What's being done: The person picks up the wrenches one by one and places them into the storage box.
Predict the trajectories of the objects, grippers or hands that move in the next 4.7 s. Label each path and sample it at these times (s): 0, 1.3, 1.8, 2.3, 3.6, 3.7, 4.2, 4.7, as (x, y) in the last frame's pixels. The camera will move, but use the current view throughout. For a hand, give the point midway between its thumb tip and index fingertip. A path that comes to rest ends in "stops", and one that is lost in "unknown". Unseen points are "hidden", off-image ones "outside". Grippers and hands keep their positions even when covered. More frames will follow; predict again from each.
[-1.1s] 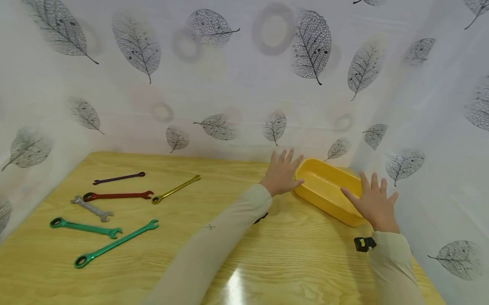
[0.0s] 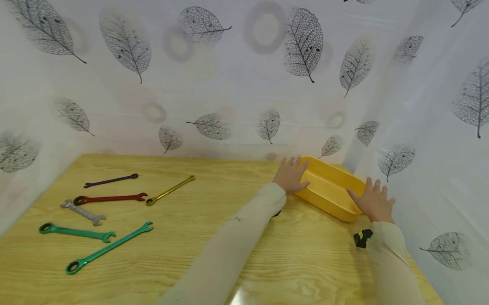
yellow plastic storage box: (331, 189) (331, 189) (330, 188) (326, 188) (316, 194) (316, 195) (314, 195) (310, 197)
left hand: (309, 172) (308, 178) (306, 177) (298, 171) (273, 182) (272, 182) (269, 182) (265, 184)
right hand: (358, 183) (357, 189) (357, 190) (355, 189) (349, 193) (348, 192) (347, 196) (343, 197)

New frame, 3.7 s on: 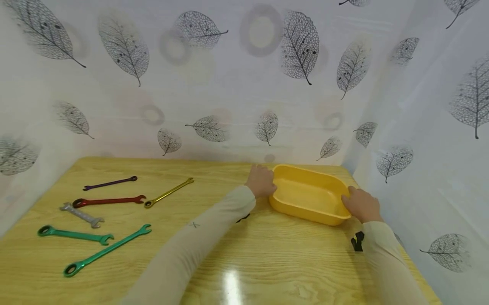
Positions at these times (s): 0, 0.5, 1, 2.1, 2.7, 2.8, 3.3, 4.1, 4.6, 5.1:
yellow plastic storage box: (311, 196) (309, 197) (305, 198) (283, 203) (274, 206) (274, 206) (272, 206) stops
left hand: (270, 184) (267, 183) (263, 186) (240, 195) (231, 197) (231, 197) (228, 198) stops
right hand: (346, 194) (346, 197) (341, 198) (320, 199) (312, 201) (311, 201) (309, 200) stops

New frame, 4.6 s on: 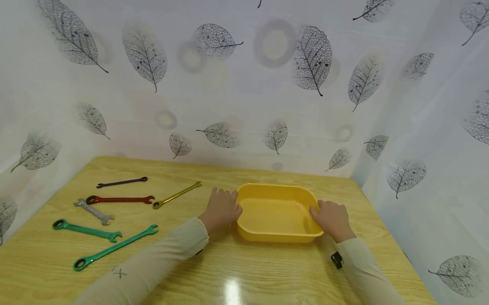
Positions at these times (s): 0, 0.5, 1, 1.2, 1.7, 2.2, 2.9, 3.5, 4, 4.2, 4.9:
yellow plastic storage box: (278, 213) (276, 215) (274, 216) (272, 216) (266, 218) (260, 220) (252, 220) (248, 220) (245, 218) stops
left hand: (235, 204) (234, 204) (231, 205) (229, 205) (223, 206) (217, 206) (209, 208) (205, 207) (201, 204) stops
right hand: (316, 211) (315, 213) (312, 214) (311, 214) (306, 215) (301, 217) (294, 219) (289, 213) (285, 204) stops

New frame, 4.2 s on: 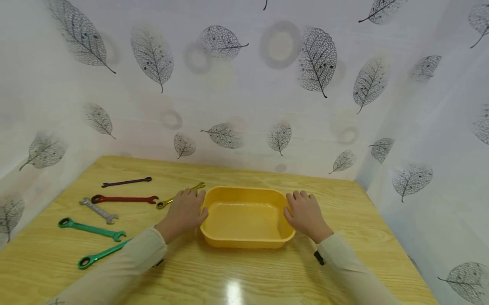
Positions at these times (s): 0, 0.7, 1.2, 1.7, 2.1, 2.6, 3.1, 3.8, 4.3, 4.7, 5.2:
left hand: (204, 203) (204, 203) (205, 201) (196, 199) (184, 197) (181, 194) (182, 192) (182, 193) stops

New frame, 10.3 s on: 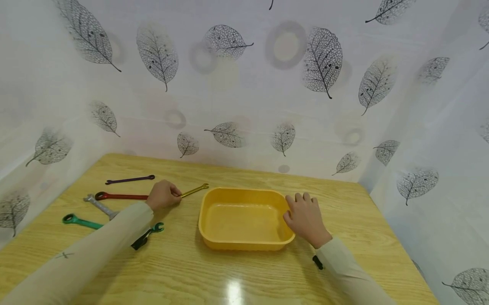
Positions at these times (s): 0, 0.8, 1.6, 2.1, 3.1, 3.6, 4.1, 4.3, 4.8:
gold wrench: (184, 195) (183, 193) (179, 189) (182, 182) (208, 180) (228, 181) (241, 183) (243, 183) (250, 185)
left hand: (181, 198) (181, 195) (176, 192) (177, 185) (199, 185) (219, 186) (234, 186) (236, 186) (245, 188)

